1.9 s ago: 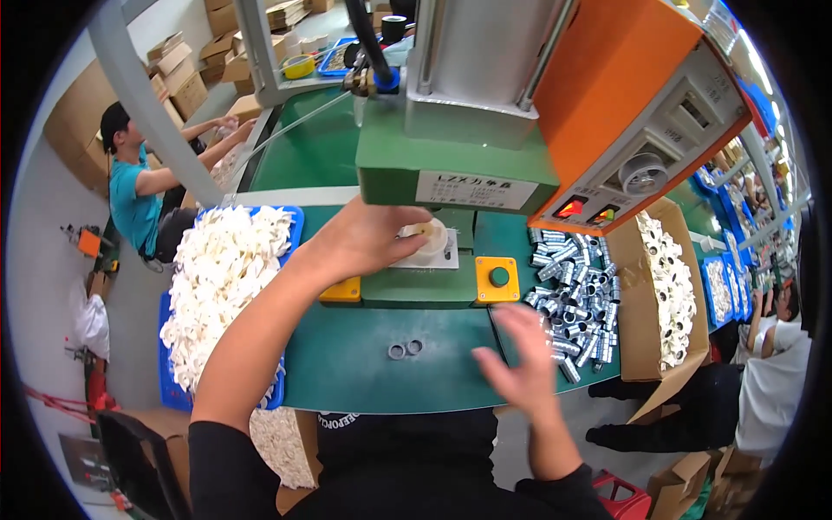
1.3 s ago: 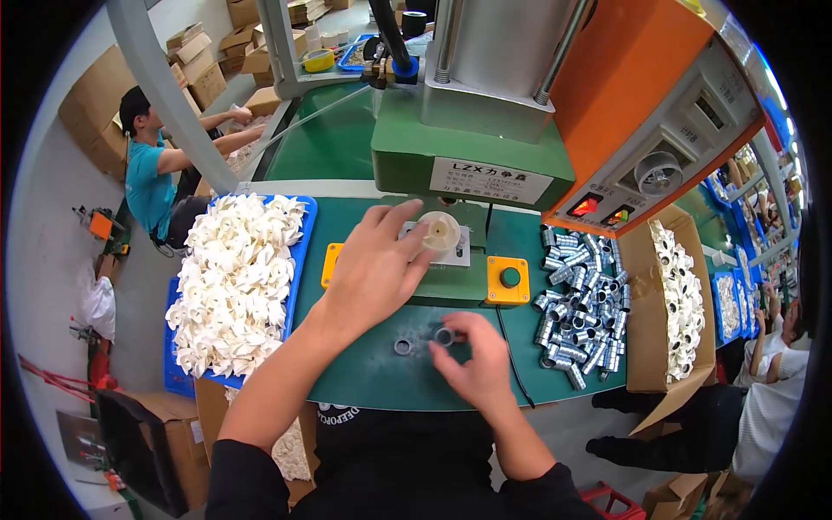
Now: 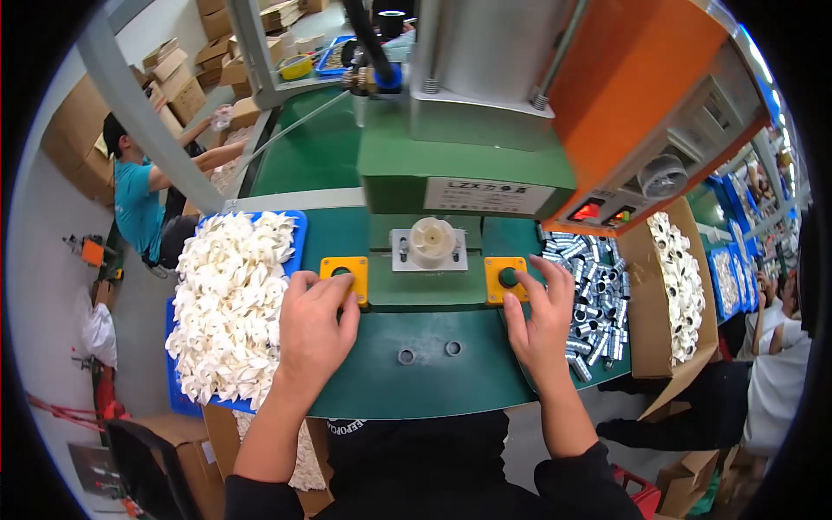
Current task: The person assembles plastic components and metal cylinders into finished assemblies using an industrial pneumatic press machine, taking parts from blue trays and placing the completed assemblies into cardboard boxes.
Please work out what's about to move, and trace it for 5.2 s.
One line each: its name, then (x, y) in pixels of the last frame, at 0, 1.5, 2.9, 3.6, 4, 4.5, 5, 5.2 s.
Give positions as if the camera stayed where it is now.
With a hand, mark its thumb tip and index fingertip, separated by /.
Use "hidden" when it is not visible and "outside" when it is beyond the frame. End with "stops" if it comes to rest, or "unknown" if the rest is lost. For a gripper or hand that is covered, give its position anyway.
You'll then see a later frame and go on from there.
short metal cylinder: (452, 348) (452, 348) (452, 348) (466, 217) (449, 350) (451, 358) stops
white plastic component: (432, 238) (489, 235) hidden hidden hidden hidden hidden hidden
white plastic component: hidden (417, 228) (440, 235) stops
left hand: (348, 297)/(350, 279) (410, 214)/(406, 193) (427, 251)/(429, 245) (411, 276)/(411, 262) (353, 310)/(356, 288) (350, 311)/(360, 287) (284, 215)/(274, 208) (281, 219)/(271, 212)
right hand: (499, 302)/(516, 278) (483, 244)/(506, 221) (451, 359)/(459, 342) (437, 221)/(452, 200) (450, 358)/(456, 340) (493, 313)/(517, 282) stops

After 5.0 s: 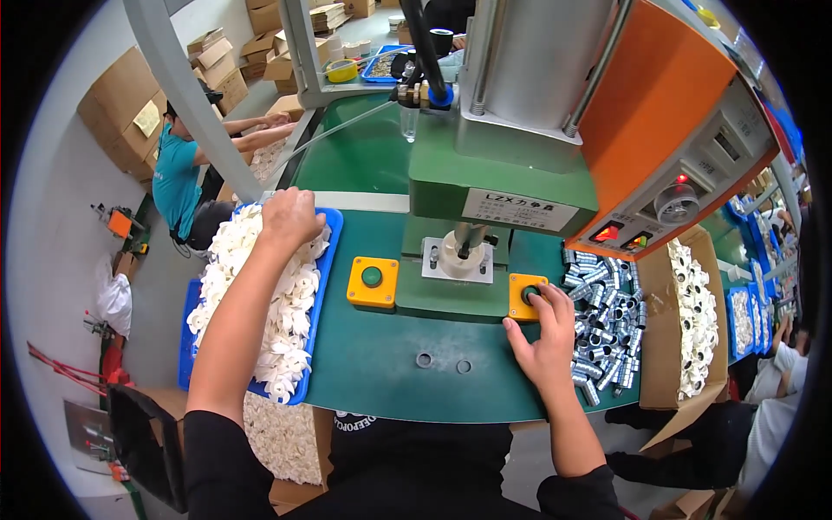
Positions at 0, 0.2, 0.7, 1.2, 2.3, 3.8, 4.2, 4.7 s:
short metal cylinder: (463, 367) (463, 367) (463, 367) (463, 367) (477, 353) hidden hidden hidden
white plastic component: (462, 250) (462, 250) (462, 250) (586, 273) hidden hidden hidden hidden
white plastic component: hidden hidden (366, 208) (459, 247) (465, 244) (465, 244) (465, 244) (479, 239)
left hand: (317, 214)/(308, 206) (314, 217)/(305, 210) (380, 224)/(376, 197) (463, 279)/(460, 234) (382, 285)/(378, 266) (321, 239)/(315, 229) (307, 255)/(309, 239) (303, 254)/(309, 237)
right hand: (510, 324)/(533, 298) (512, 323)/(533, 297) (462, 258)/(489, 217) (569, 275)/(595, 254) (470, 360)/(483, 343) (520, 318)/(536, 297) (520, 319)/(535, 296) (459, 242)/(475, 218)

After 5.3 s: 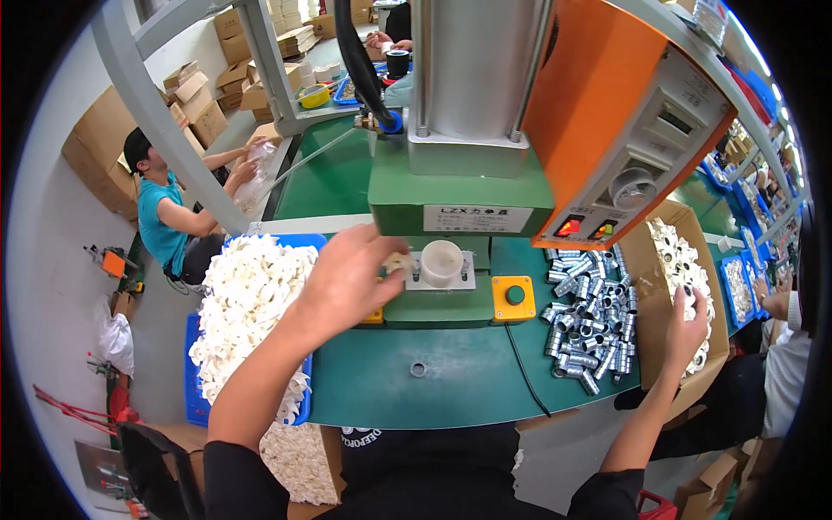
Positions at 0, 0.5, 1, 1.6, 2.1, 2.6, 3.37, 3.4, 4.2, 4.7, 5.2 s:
short metal cylinder: (419, 369) (419, 369) (421, 373) (458, 238) (463, 362) stops
white plastic component: (398, 265) (449, 258) (444, 258) (444, 258) (444, 258) (444, 258) (444, 258) (444, 258) (477, 242) (681, 291) hidden
white plastic component: hidden hidden hidden hidden hidden hidden hidden hidden hidden (281, 363) (442, 252)
left hand: (392, 269)/(395, 251) (445, 272)/(449, 258) (401, 306)/(406, 284) (379, 317)/(368, 291) (375, 318)/(366, 293) (380, 315)/(368, 291) (313, 384)/(302, 356) (297, 390)/(288, 363) (273, 379)/(275, 367) (283, 365)/(282, 358) (432, 270)/(432, 264)
right hand: (676, 292)/(691, 292) (567, 343)/(586, 320) (422, 383)/(429, 363) (445, 246)/(459, 231) (467, 374)/(475, 356) (515, 314)/(527, 293) (512, 304)/(521, 281) (504, 302)/(514, 277) (465, 257)/(487, 230) (666, 285)/(683, 275) (577, 337)/(590, 314)

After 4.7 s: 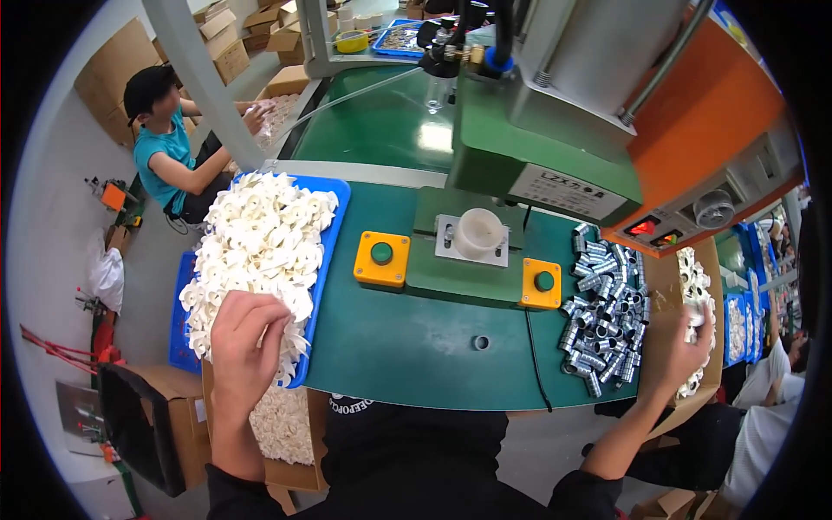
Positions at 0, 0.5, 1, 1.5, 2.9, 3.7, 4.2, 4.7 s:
white plastic component: (285, 316) (478, 221) (479, 227) (484, 228) (485, 228) (485, 228) (499, 220) (624, 285)
white plastic component: hidden hidden hidden hidden hidden (329, 202) (369, 175) (482, 227)
left hand: (287, 318)/(288, 312) (467, 239)/(471, 232) (470, 248)/(475, 239) (484, 264)/(493, 231) (428, 285)/(412, 254) (330, 200)/(318, 194) (374, 187)/(376, 161) (469, 234)/(479, 211)
right hand: (683, 306)/(699, 300) (593, 337)/(612, 317) (478, 367)/(494, 337) (477, 353)/(491, 336) (535, 301)/(555, 282) (538, 300)/(552, 284) (485, 236)/(506, 211) (615, 271)/(638, 257)

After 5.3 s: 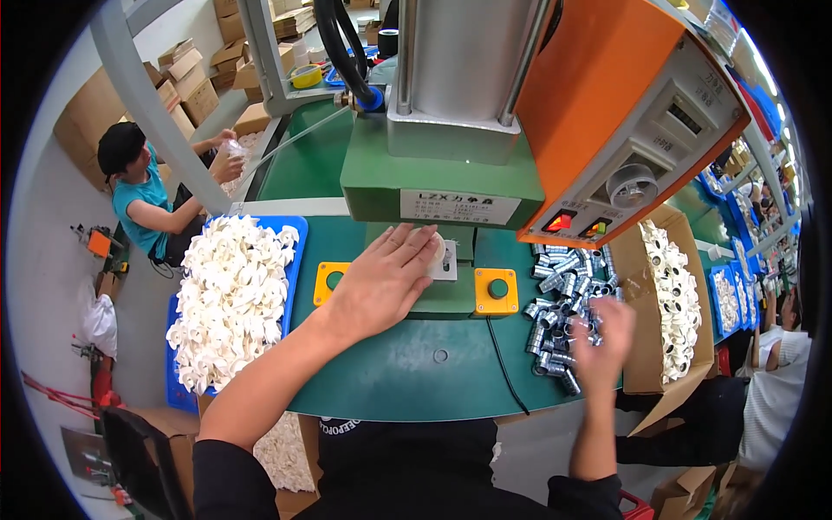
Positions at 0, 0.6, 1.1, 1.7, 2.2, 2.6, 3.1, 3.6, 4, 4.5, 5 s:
short metal cylinder: (439, 355) (453, 315) hidden hidden hidden hidden hidden hidden hidden hidden hidden
white plastic component: (435, 247) (426, 247) (426, 247) (426, 247) (426, 247) (426, 247) (439, 244) (525, 267) (671, 271) hidden hidden
white plastic component: hidden hidden hidden hidden hidden hidden hidden (411, 244) (452, 247) (414, 245) (414, 245)
left hand: (426, 279)/(437, 245) (347, 303)/(337, 279) (356, 304)/(350, 282) (356, 306)/(351, 285) (358, 309)/(350, 287) (276, 255)/(277, 240) (268, 251)/(273, 241) (399, 250)/(412, 227) (425, 259)/(437, 241) (363, 287)/(366, 273) (351, 304)/(351, 292)
right hand: (577, 325)/(594, 308) (446, 325)/(455, 305) (433, 229)/(438, 221) (508, 290)/(520, 265) (493, 304)/(506, 294) (483, 297)/(495, 288) (411, 236)/(423, 222) (513, 277)/(541, 250) (653, 259)/(678, 253) (521, 227)/(525, 207) (519, 228)/(511, 208)

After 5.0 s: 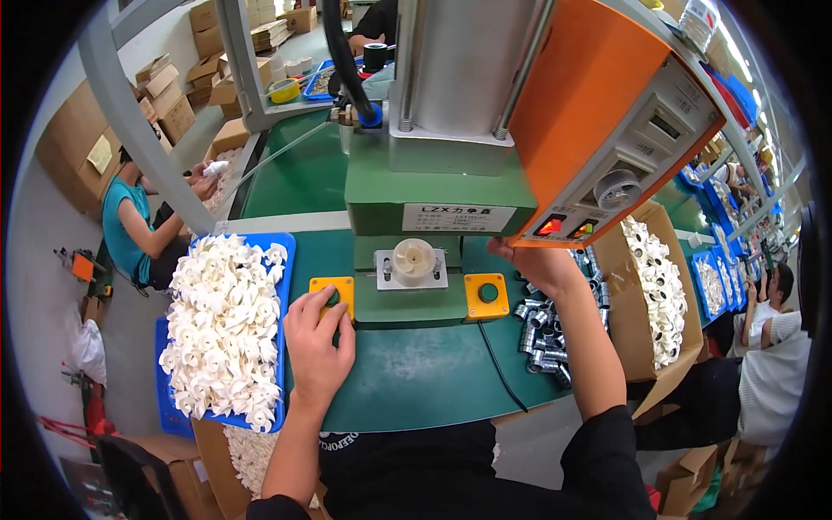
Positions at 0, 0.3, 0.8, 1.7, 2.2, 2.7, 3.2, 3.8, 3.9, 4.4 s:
short metal cylinder: hidden (474, 255) (448, 242) (430, 367) stops
white plastic component: (413, 257) (413, 257) (413, 257) (413, 257) (413, 257) (413, 257) (416, 242) (645, 264) (671, 271) hidden
white plastic component: hidden hidden hidden hidden hidden hidden hidden (273, 257) (303, 240) (420, 256)
left hand: (343, 318)/(342, 306) (344, 322)/(344, 307) (349, 323)/(347, 307) (355, 314)/(349, 306) (294, 257)/(289, 256) (264, 231)/(263, 230) (284, 270)/(273, 266) (283, 265)/(273, 254) (310, 254)/(302, 240) (421, 271)/(419, 255)
right hand: (503, 232)/(494, 213) (465, 271)/(459, 246) (413, 249)/(426, 233) (480, 317)/(496, 293) (481, 314)/(491, 294) (490, 308)/(498, 290) (408, 250)/(426, 219) (620, 260)/(646, 245) (653, 263)/(682, 253) (501, 343)/(516, 316)

